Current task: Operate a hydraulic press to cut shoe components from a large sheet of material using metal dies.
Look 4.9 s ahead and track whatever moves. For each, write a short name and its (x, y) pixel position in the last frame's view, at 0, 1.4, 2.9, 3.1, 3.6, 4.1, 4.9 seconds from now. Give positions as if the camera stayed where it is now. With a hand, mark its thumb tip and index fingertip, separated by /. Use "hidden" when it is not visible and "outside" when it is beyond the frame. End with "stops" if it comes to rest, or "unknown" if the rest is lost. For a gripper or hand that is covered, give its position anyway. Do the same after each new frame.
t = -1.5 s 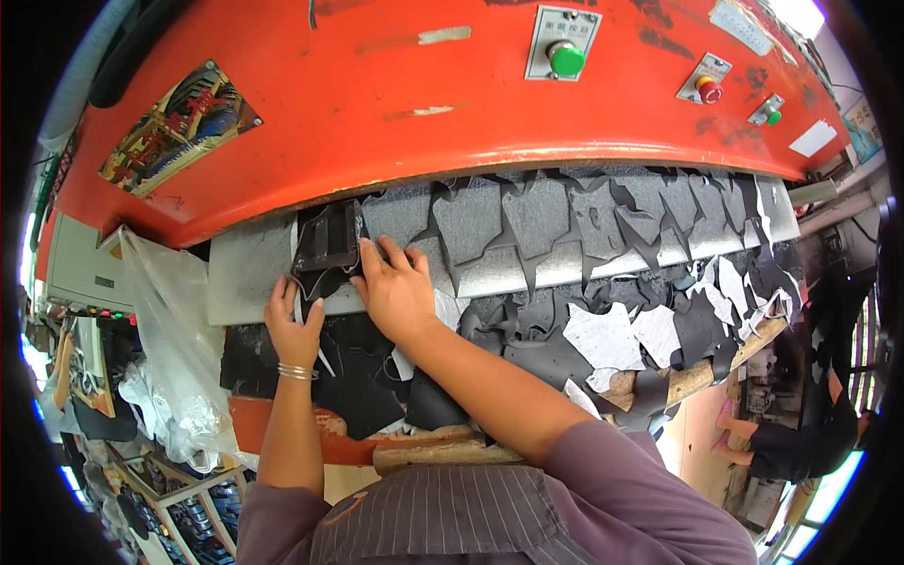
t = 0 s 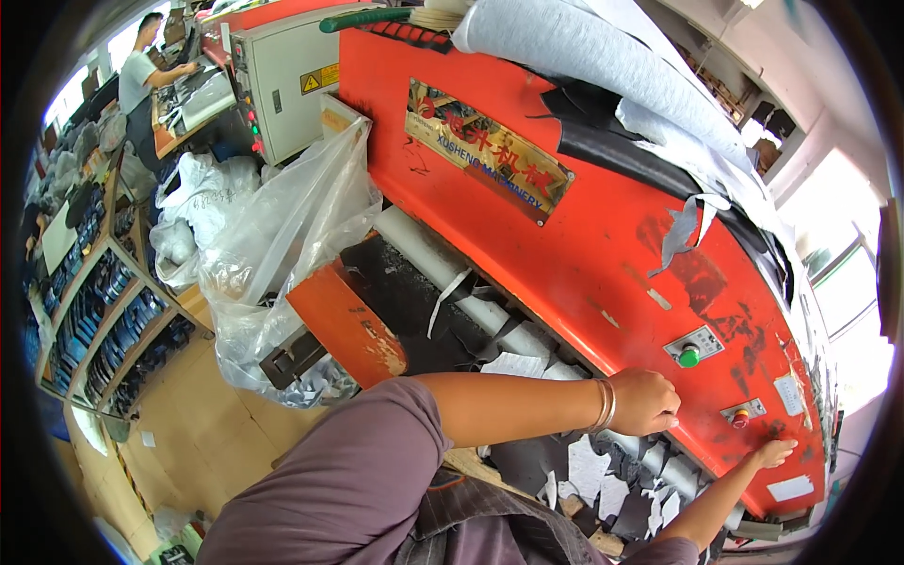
metal cutting die: hidden (489, 271) (488, 228) (503, 234) (509, 229) (508, 233) hidden
left hand: (668, 421)/(656, 415) (452, 437)/(435, 434) (465, 261)/(464, 220) (471, 256)/(469, 215) (473, 247)/(470, 209) (474, 246)/(464, 201) (576, 410)/(559, 406)
right hand: (785, 431)/(786, 434) (510, 307)/(519, 289) (490, 261)/(498, 239) (503, 272)/(537, 256) (505, 260)/(528, 247) (669, 332)/(693, 330) (759, 460)/(760, 453)

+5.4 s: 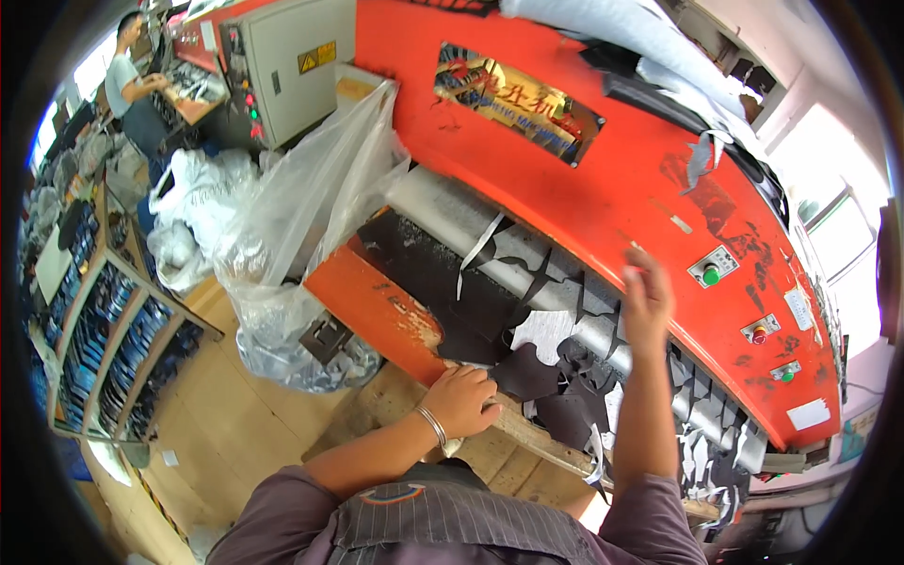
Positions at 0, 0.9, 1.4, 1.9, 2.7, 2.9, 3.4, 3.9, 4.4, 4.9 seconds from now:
metal cutting die: hidden (548, 230) (553, 298) (585, 268) (523, 277) (555, 256) (601, 270) stops
bunch of black cut pieces: hidden hidden hidden hidden (491, 295) (486, 246) (467, 296) (474, 296) (448, 276) (433, 233)
bunch of grey and black cut pieces: hidden hidden hidden hidden hidden hidden (532, 308) (523, 315) (604, 327) (693, 432)
left hand: (500, 408)/(486, 399) (515, 265)/(501, 213) (540, 286)/(545, 273) (504, 252)/(503, 228) (525, 262)/(501, 271) (485, 236)/(457, 254) (456, 299)/(449, 273) (465, 305)/(466, 259) (420, 281)/(428, 239) (422, 261)/(426, 243)
right hand: (634, 274)/(638, 260) (548, 236)/(553, 221) (557, 291)/(557, 280) (590, 269)/(595, 261) (541, 256)/(540, 252) (567, 254)/(570, 248) (528, 333)/(543, 271) (517, 342)/(535, 310) (613, 348)/(615, 340) (690, 441)/(696, 444)

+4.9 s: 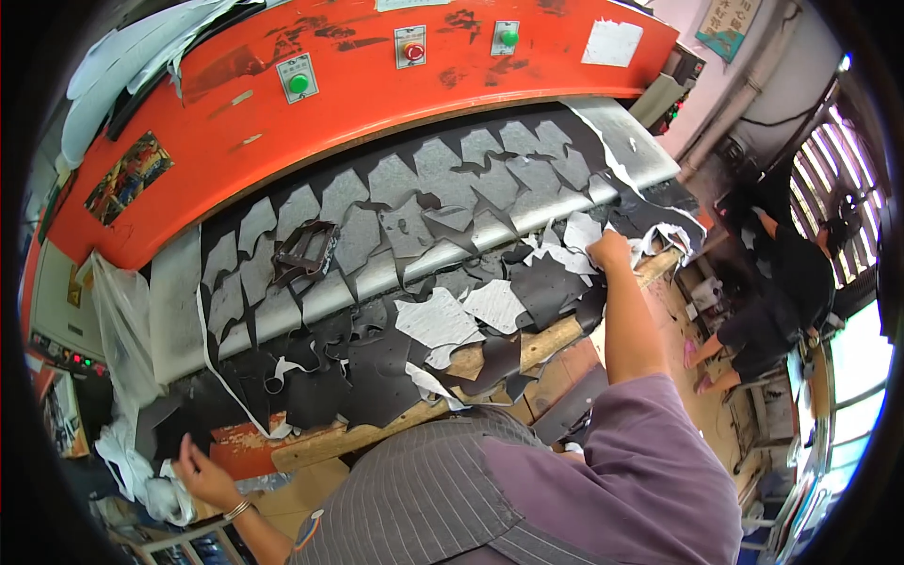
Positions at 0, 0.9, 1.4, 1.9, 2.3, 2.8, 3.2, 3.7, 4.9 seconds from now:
bunch of black cut pieces: (179, 428) (314, 372) (314, 368) (312, 360) (228, 376) (303, 387) (303, 390) (223, 390) (390, 323)
bunch of grey and black cut pieces: (582, 237) (534, 273) (525, 276) (428, 323) (458, 294) (510, 290) (528, 281) (499, 302) (476, 248)
left hand: (195, 450)/(185, 437) (388, 418)/(328, 378) (391, 414)/(341, 379) (346, 400)/(330, 392) (231, 399)/(220, 398) (304, 401)/(279, 388) (296, 402)/(250, 365) (222, 409)/(213, 384) (392, 346)/(368, 326)
right hand: (587, 248)/(600, 240) (544, 270)/(548, 269) (533, 281)/(571, 247) (452, 322)/(459, 306) (479, 297)/(486, 279) (520, 305)/(532, 287) (548, 291)/(555, 273) (511, 314)/(525, 296) (486, 257)/(504, 245)

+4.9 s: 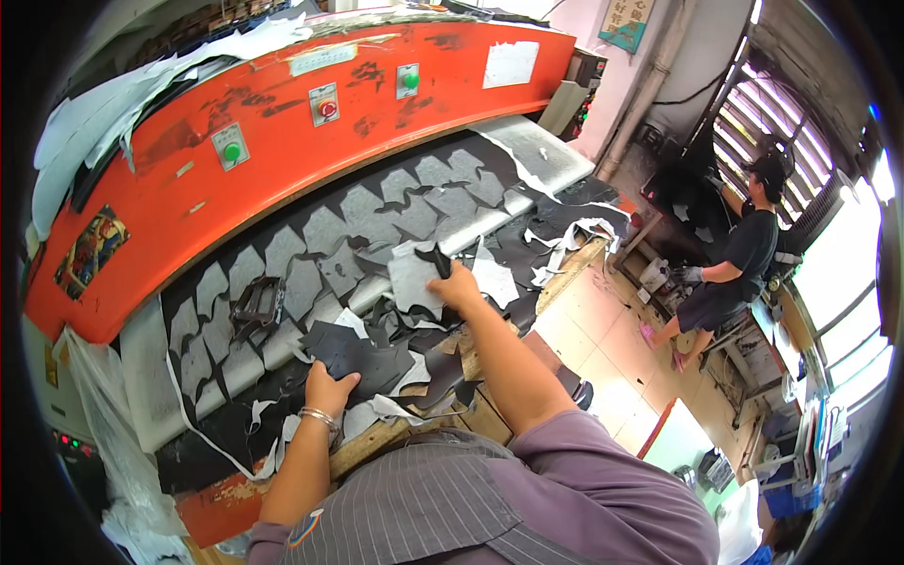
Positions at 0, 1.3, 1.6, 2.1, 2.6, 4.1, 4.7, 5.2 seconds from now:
bunch of black cut pieces: (353, 356) (379, 346) (378, 344) (332, 365) (428, 362) (286, 267) (344, 336) (443, 365)
bunch of grey and black cut pieces: (420, 277) (550, 231) (474, 274) (428, 332) (377, 397) (409, 274) (643, 331) (675, 532)
left hand: (358, 376)/(335, 362) (372, 369)/(346, 364) (370, 364)/(344, 353) (343, 385)/(337, 365) (391, 327)/(405, 327) (220, 278)/(243, 275) (309, 330)/(303, 327) (390, 233)/(380, 221)
right hand: (430, 283)/(446, 270) (559, 254)/(560, 237) (505, 274)/(496, 270) (496, 360)/(479, 309) (435, 439)/(437, 419) (416, 290)/(424, 270) (577, 345)/(599, 329) (652, 499)/(648, 534)

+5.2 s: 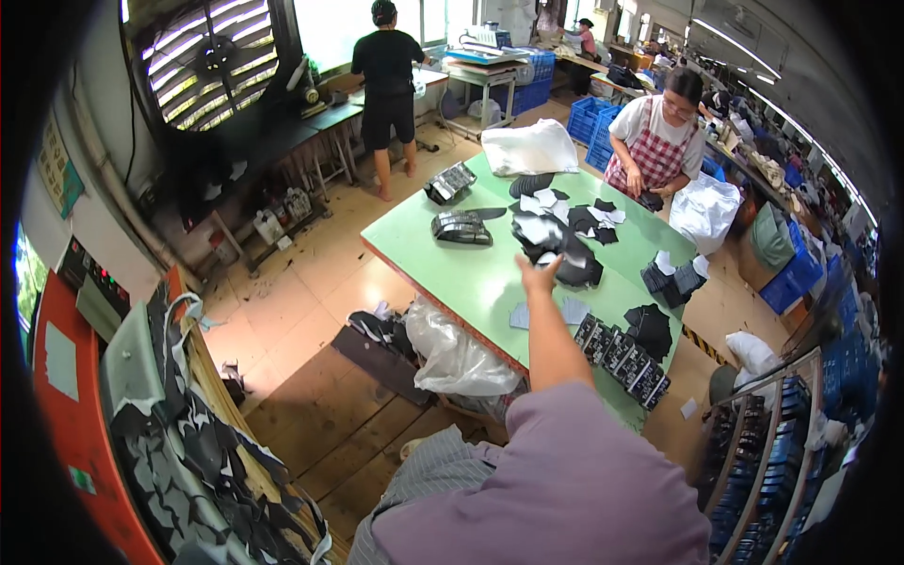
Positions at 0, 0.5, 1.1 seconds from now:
bunch of black cut pieces: (314, 543) (318, 455) (577, 238)
bunch of grey and black cut pieces: (554, 243) (572, 235) hidden
left hand: outside (295, 454)/(283, 446) (280, 528)/(260, 525)
right hand: (513, 257)/(560, 253) (332, 454)/(313, 435) (555, 235)/(557, 234)

